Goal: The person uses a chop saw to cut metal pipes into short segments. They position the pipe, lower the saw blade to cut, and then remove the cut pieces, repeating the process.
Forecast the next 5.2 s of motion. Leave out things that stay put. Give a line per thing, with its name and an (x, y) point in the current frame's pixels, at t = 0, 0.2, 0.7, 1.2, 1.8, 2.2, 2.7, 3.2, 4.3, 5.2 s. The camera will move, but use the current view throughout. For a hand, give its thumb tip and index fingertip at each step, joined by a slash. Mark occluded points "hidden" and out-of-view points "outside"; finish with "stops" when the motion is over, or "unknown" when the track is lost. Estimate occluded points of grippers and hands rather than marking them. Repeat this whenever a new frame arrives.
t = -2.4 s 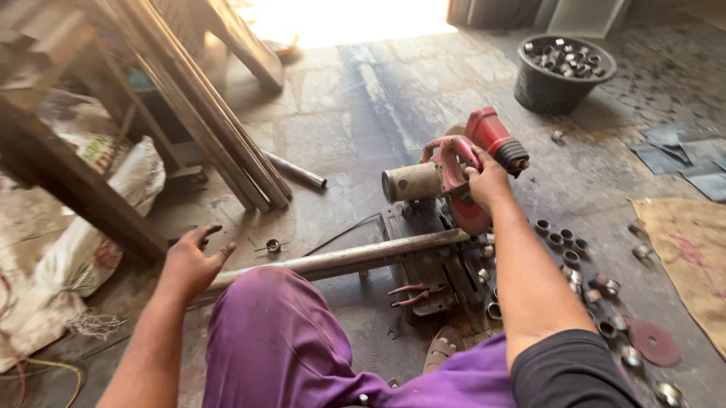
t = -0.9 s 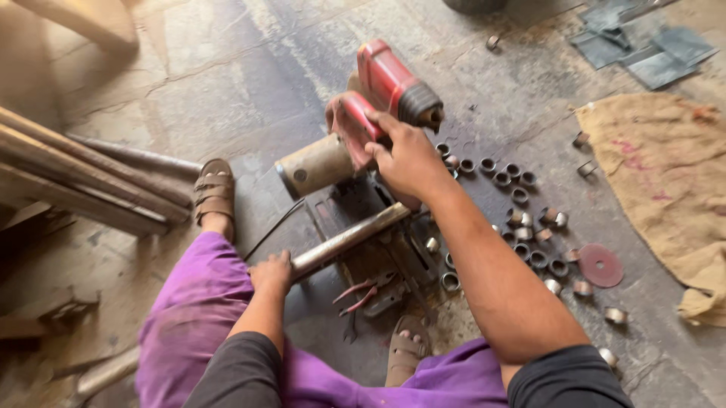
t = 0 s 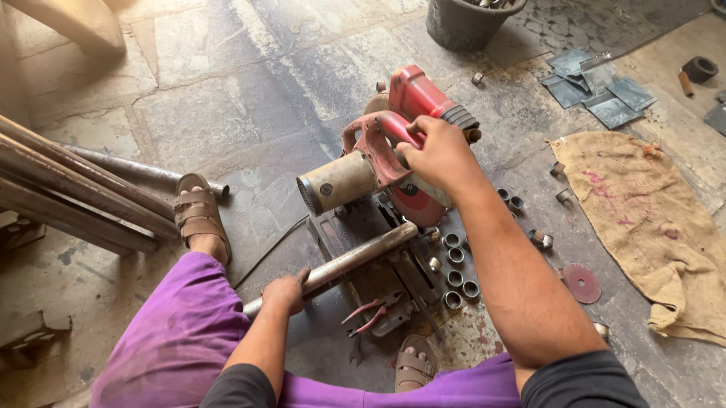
long steel pipe: (259, 306) (256, 307) (263, 309) (266, 308) (268, 307) (266, 305) (268, 304) (269, 302) stops
red chop saw: (392, 156) (393, 149) (386, 152) (388, 154) (388, 154) (390, 160) (394, 172) (397, 178) stops
left hand: (294, 300)/(307, 268) (296, 300)/(306, 267) (320, 288)/(316, 269) (322, 287)/(316, 270) (326, 285)/(317, 271) (324, 286)/(315, 271) (323, 285)/(315, 270) stops
right hand: (400, 149)/(412, 133) (393, 131)/(409, 113) (379, 139)/(388, 134) (383, 146)/(384, 144) (384, 147)/(390, 144) (388, 156)/(393, 150) (394, 175)/(398, 171) (398, 188)/(399, 180) (399, 189)/(402, 176) (402, 190)/(405, 180)

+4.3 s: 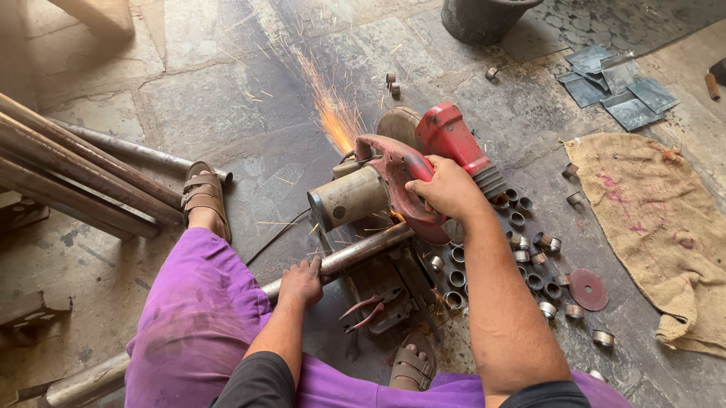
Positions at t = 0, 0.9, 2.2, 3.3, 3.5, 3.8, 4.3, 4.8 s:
right hand: (407, 188)/(411, 174) (410, 190)/(414, 179) (414, 199)/(415, 175) (414, 202)/(417, 175) (418, 206)/(420, 179) (417, 208)/(419, 179) (416, 211)/(421, 182) (418, 214)/(422, 184)

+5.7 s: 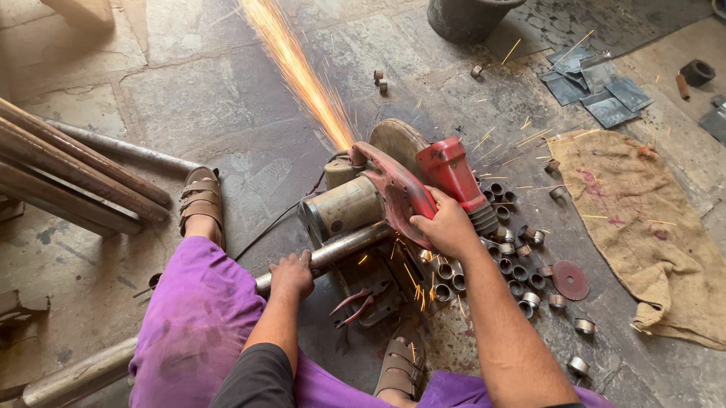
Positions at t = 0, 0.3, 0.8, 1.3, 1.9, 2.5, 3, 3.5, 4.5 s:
long steel pipe: (262, 286) (262, 285) (264, 284) (265, 284) (266, 283) (267, 281) (270, 283) (264, 285) (230, 312)
red chop saw: (397, 190) (399, 191) (399, 192) (401, 194) (402, 195) (405, 200) (395, 146) (384, 138) (384, 135)
left hand: (303, 275)/(306, 253) (303, 274)/(306, 252) (303, 273)/(306, 251) (305, 273)/(307, 252) (304, 272)/(309, 252) (306, 272)/(310, 253) (309, 275)/(312, 254) (313, 273)/(309, 247) (320, 288)/(314, 268)
right hand: (413, 221)/(417, 191) (413, 224)/(419, 192) (414, 228)/(420, 196) (417, 231)/(422, 198) (417, 232)/(424, 200) (420, 238)/(426, 205) (390, 135)/(392, 129) (391, 127)/(391, 102) (398, 130)/(385, 96)

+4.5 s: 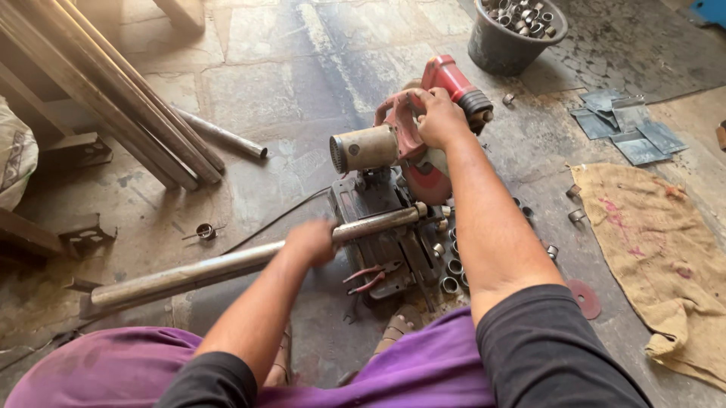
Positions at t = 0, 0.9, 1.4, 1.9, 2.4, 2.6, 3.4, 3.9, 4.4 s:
long steel pipe: (255, 256) (255, 256) (255, 256) (255, 256) (272, 263) (266, 262) (258, 267) (242, 252) (252, 245)
red chop saw: (411, 131) (403, 119) (412, 125) stops
red-handled pliers: (373, 275) (380, 281) (382, 280) (412, 280) (432, 259) (430, 251) (382, 283) (391, 284) (382, 282)
left hand: (337, 247)/(334, 231) (357, 304)/(359, 295) (373, 299)/(371, 298) (407, 327)/(411, 301) (336, 250)/(329, 243) (324, 248)/(317, 236) (292, 266)/(292, 241) (279, 244)/(288, 224) (304, 235)/(314, 213)
right hand: (422, 119)/(415, 92) (409, 86)/(407, 67) (421, 226)/(428, 223) (396, 288)/(396, 291) (438, 270)/(435, 270) (437, 251)/(437, 259) (388, 292)/(385, 282) (402, 288)/(397, 276) (397, 295)/(393, 283)

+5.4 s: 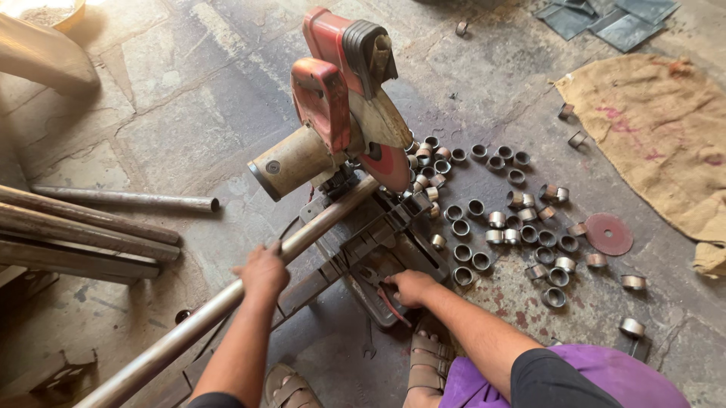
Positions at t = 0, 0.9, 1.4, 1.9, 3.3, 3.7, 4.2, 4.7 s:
long steel pipe: (229, 298) (309, 290) (595, 181) (684, 233) (597, 283) (612, 353) (570, 276) (569, 247)
red-handled pliers: (383, 295) (398, 293) stops
short steel pipe ring: (463, 277) (463, 277) (463, 277) (463, 277) (463, 277) (463, 277) (462, 192) hidden
short steel pipe ring: (481, 262) (481, 262) (481, 262) (481, 262) (481, 262) (481, 262) (481, 262) (480, 192)
left hand: (270, 266)/(278, 243) (349, 293)/(352, 256) (535, 227)/(523, 173) (391, 265)/(378, 244) (398, 272)/(392, 255) (396, 276)/(390, 262) (390, 273)/(384, 259) (369, 283)/(363, 272)
right hand: (397, 296)/(386, 280) (352, 351)/(351, 311) (534, 209)/(534, 201) (659, 251)/(690, 234) (576, 289)/(593, 272) (613, 355)/(610, 332) (544, 277)/(553, 259) (559, 262)/(571, 243)

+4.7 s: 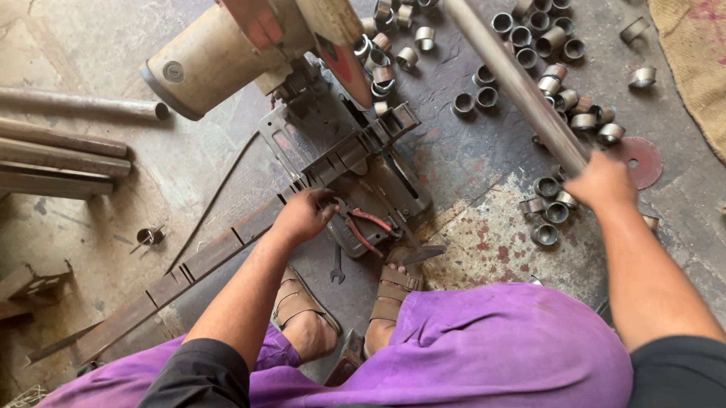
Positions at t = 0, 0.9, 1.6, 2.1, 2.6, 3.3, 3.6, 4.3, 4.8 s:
long steel pipe: (584, 170) (587, 204) (518, 133) (529, 105) (514, 97) (576, 81) (595, 122) (627, 190) (586, 158)
short steel pipe ring: (485, 97) (495, 97) (495, 97) (491, 95) (495, 93) (501, 90) (501, 90) hidden hidden
left hand: (336, 210)/(332, 196) (349, 209)/(345, 196) (361, 202)/(356, 188) (350, 205)/(345, 191) (346, 207)/(343, 194) (334, 204)/(331, 193) (335, 203)/(330, 190) (343, 209)/(338, 195) (342, 206)/(340, 192)
right hand: (570, 187)/(591, 164) (594, 223)/(596, 188) (503, 145)/(515, 123) (516, 118)/(533, 95) (470, 96)/(470, 77) (556, 102)/(588, 86) (579, 148)/(612, 124) (612, 203)/(634, 186) (568, 171)/(586, 147)

